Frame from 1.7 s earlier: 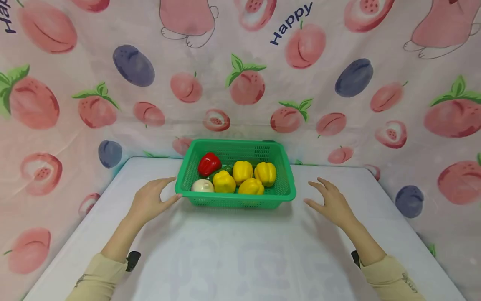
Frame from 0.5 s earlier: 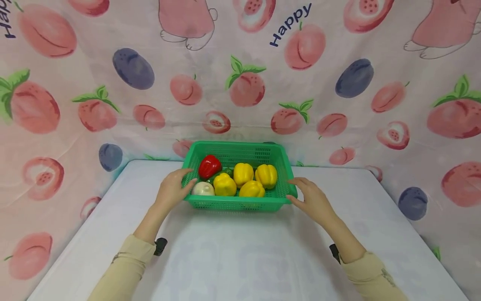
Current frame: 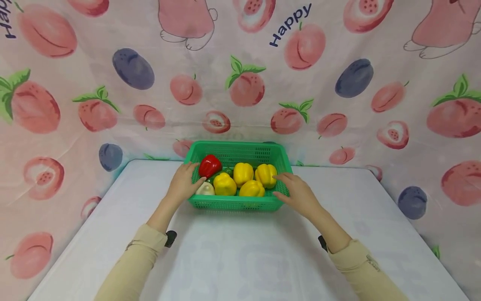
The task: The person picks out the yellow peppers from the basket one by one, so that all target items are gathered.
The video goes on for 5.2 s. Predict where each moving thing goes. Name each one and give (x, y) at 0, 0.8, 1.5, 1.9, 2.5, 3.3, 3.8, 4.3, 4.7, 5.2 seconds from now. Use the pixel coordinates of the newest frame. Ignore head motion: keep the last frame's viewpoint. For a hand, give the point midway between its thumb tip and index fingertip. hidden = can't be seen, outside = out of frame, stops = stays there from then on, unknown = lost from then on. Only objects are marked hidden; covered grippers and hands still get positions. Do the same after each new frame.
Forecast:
yellow bell pepper: (225, 186) (225, 186) (225, 186) (225, 186) (225, 186) (223, 186) (223, 186) (226, 186) (226, 184) (230, 177)
right hand: (275, 185) (257, 182) (243, 179) (233, 177) (224, 181) (219, 185) (220, 186) (223, 186) (225, 181) (230, 175)

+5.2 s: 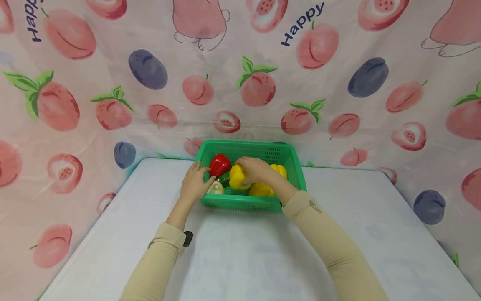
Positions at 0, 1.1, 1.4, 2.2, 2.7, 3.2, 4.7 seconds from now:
yellow bell pepper: (240, 176) (249, 167) (256, 167) (280, 168) (293, 167) (304, 167) (320, 171)
right hand: (240, 174) (254, 166) (262, 166) (284, 168) (297, 167) (310, 165) (323, 166)

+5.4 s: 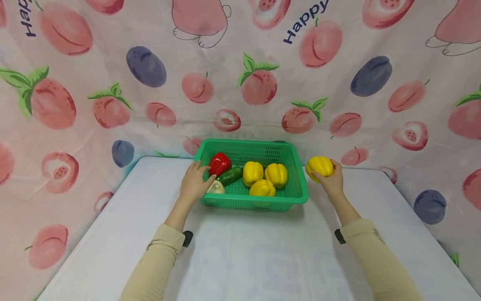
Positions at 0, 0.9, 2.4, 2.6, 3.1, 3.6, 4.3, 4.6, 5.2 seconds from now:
yellow bell pepper: (319, 169) (314, 172) (314, 178) stops
right hand: (323, 165) (317, 173) (316, 180) (319, 179) (320, 176) (325, 170) (316, 164) (308, 161) (288, 166)

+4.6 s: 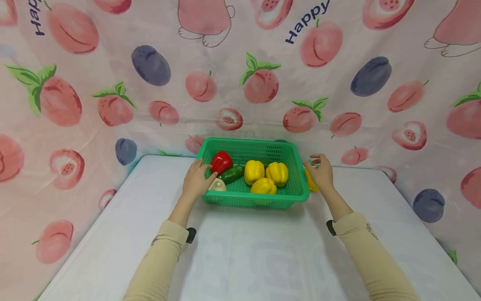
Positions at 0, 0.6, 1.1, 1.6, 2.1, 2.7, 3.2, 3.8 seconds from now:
right hand: (308, 159) (289, 164) (275, 174) (266, 178) (262, 183) (259, 187) stops

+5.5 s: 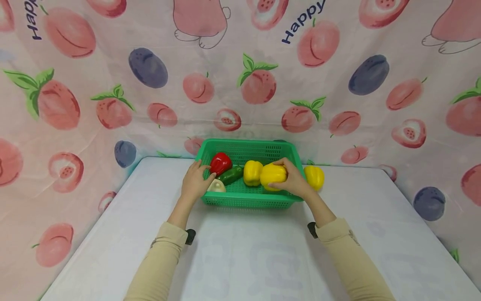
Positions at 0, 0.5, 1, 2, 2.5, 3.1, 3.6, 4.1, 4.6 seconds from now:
yellow bell pepper: (273, 177) (278, 175) (290, 175) (312, 179) (323, 180) (332, 181) (334, 182) (337, 181) (339, 179)
right hand: (272, 174) (277, 173) (289, 172) (315, 175) (326, 176) (334, 174) (338, 174) (341, 173) (343, 171)

